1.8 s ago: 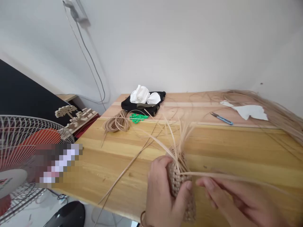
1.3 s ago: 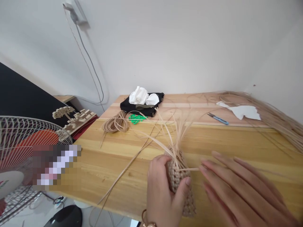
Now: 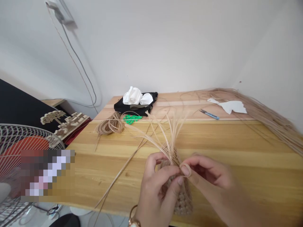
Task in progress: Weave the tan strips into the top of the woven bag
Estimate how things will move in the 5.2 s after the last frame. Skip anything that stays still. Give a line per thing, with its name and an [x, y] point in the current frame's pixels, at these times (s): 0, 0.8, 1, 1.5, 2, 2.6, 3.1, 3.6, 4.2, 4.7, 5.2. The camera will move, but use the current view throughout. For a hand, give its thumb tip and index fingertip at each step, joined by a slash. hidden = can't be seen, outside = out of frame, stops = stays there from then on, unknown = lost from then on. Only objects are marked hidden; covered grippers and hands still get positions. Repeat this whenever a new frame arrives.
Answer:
tan woven bag with loose strip ends: [178, 188] [179, 184] [178, 183] [182, 182] [184, 193] [180, 189] [180, 189] [176, 193] [177, 187] [175, 183] [176, 183]
left hand: [179, 178]/[185, 175] [179, 171]/[182, 171] [176, 168]/[180, 169] [179, 162]/[185, 164] [180, 175]/[190, 176] [177, 168]/[185, 170] [177, 165]/[184, 163] [176, 164]/[184, 164] [179, 171]/[185, 163] [178, 165]/[183, 164] [178, 163]/[182, 163]
right hand: [183, 169]/[181, 174] [175, 170]/[176, 172] [174, 169]/[179, 168] [191, 157]/[186, 156] [183, 156]/[180, 149] [192, 173]/[185, 170] [196, 178]/[187, 170] [190, 188]/[175, 188] [186, 167]/[184, 168] [181, 175]/[182, 174] [179, 183]/[177, 178]

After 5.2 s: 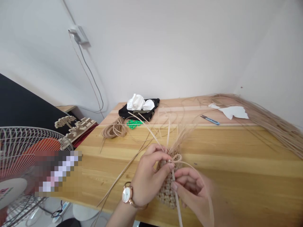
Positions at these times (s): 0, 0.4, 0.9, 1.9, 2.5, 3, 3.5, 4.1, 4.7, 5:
tan woven bag with loose strip ends: [169, 183] [169, 183] [169, 188] [169, 194] [166, 183] [169, 180] [173, 187] [177, 190] [176, 190] [176, 192]
left hand: [171, 163]/[175, 164] [174, 165]/[177, 163] [177, 175]/[180, 174] [182, 187]/[184, 182] [171, 156]/[178, 165] [166, 151]/[173, 156] [166, 153]/[172, 162] [172, 155]/[178, 164] [181, 162]/[181, 162] [184, 159]/[188, 168]
right hand: [172, 183]/[172, 179] [188, 186]/[184, 175] [184, 175]/[183, 161] [186, 157]/[170, 148] [174, 171]/[176, 170] [191, 151]/[180, 157] [210, 168]/[210, 187] [185, 167]/[189, 161] [184, 167]/[181, 160] [181, 166]/[175, 159]

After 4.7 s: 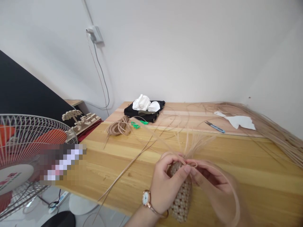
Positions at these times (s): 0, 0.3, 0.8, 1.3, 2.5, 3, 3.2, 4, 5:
tan woven bag with loose strip ends: [182, 192] [182, 193] [181, 191] [179, 186] [178, 187] [178, 188] [179, 187] [193, 199] [187, 204]
left hand: [188, 165]/[188, 165] [191, 162]/[195, 171] [185, 160]/[191, 160] [185, 162]/[189, 170] [180, 155]/[189, 151] [177, 154]/[189, 159] [178, 155]/[190, 160] [187, 163]/[202, 172] [180, 158]/[190, 170]
right hand: [189, 170]/[187, 163] [188, 169]/[182, 161] [193, 164]/[183, 158] [204, 152]/[200, 153] [186, 166]/[189, 166] [188, 165]/[185, 163] [193, 165]/[191, 165] [216, 155]/[218, 163] [194, 177]/[198, 183]

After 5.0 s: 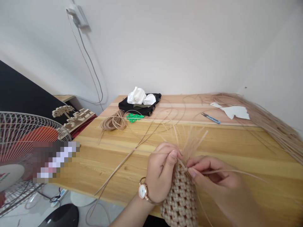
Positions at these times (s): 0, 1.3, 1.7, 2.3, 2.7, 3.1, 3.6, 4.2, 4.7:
tan woven bag with loose strip ends: [180, 196] [190, 196] [189, 198] [190, 204] [189, 201] [186, 203] [188, 202] [188, 206] [193, 209]
left hand: [174, 151]/[184, 162] [185, 162]/[188, 165] [184, 162]/[188, 164] [185, 163]/[188, 168] [181, 158]/[188, 166] [196, 175]/[197, 175] [189, 169]/[193, 172] [188, 175]/[190, 170] [192, 179]/[195, 177]
right hand: [188, 169]/[193, 174] [214, 146]/[210, 164] [186, 162]/[184, 168] [190, 175]/[191, 182] [192, 174]/[191, 176] [217, 150]/[203, 164] [205, 164]/[206, 152] [191, 170]/[190, 177] [199, 176]/[198, 184]

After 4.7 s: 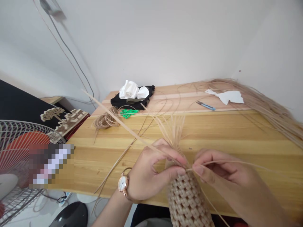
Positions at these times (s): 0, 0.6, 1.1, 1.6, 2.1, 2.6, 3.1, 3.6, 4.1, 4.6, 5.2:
tan woven bag with loose strip ends: [187, 199] [187, 196] [187, 195] [171, 179] [165, 185] [163, 185] [162, 177] [162, 182] [163, 181] [164, 187] [165, 185]
left hand: [185, 169]/[189, 167] [180, 157]/[181, 160] [176, 153]/[175, 158] [149, 150]/[151, 155] [155, 175]/[164, 169] [152, 171]/[161, 174] [151, 163]/[157, 166] [156, 165]/[162, 168] [157, 167]/[163, 171] [162, 174]/[171, 176] [163, 171]/[169, 173]
right hand: [192, 165]/[193, 173] [182, 164]/[182, 170] [185, 165]/[184, 168] [179, 161]/[174, 164] [180, 165]/[171, 178] [184, 166]/[175, 155] [282, 142]/[268, 124] [175, 153]/[168, 146] [191, 154]/[178, 148] [171, 175]/[167, 176] [175, 167]/[170, 165]

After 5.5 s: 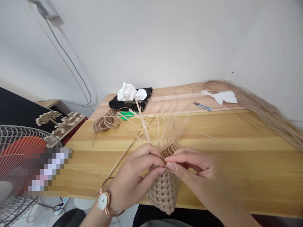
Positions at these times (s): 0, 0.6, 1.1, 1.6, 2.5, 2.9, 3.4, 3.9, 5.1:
tan woven bag with loose strip ends: [164, 182] [164, 181] [163, 177] [168, 183] [161, 177] [161, 176] [163, 179] stops
left hand: [163, 169]/[168, 171] [158, 163]/[164, 165] [157, 158]/[161, 159] [167, 163]/[170, 168] [161, 156]/[167, 157] [161, 160]/[167, 167] [161, 159]/[167, 165] [164, 163]/[164, 165] [165, 161]/[166, 163]
right hand: [170, 164]/[165, 166] [166, 160]/[173, 177] [167, 161]/[168, 159] [168, 149]/[166, 138] [176, 173]/[167, 172] [165, 181]/[155, 178] [173, 164]/[170, 164] [201, 141]/[199, 149] [179, 166]/[177, 164]

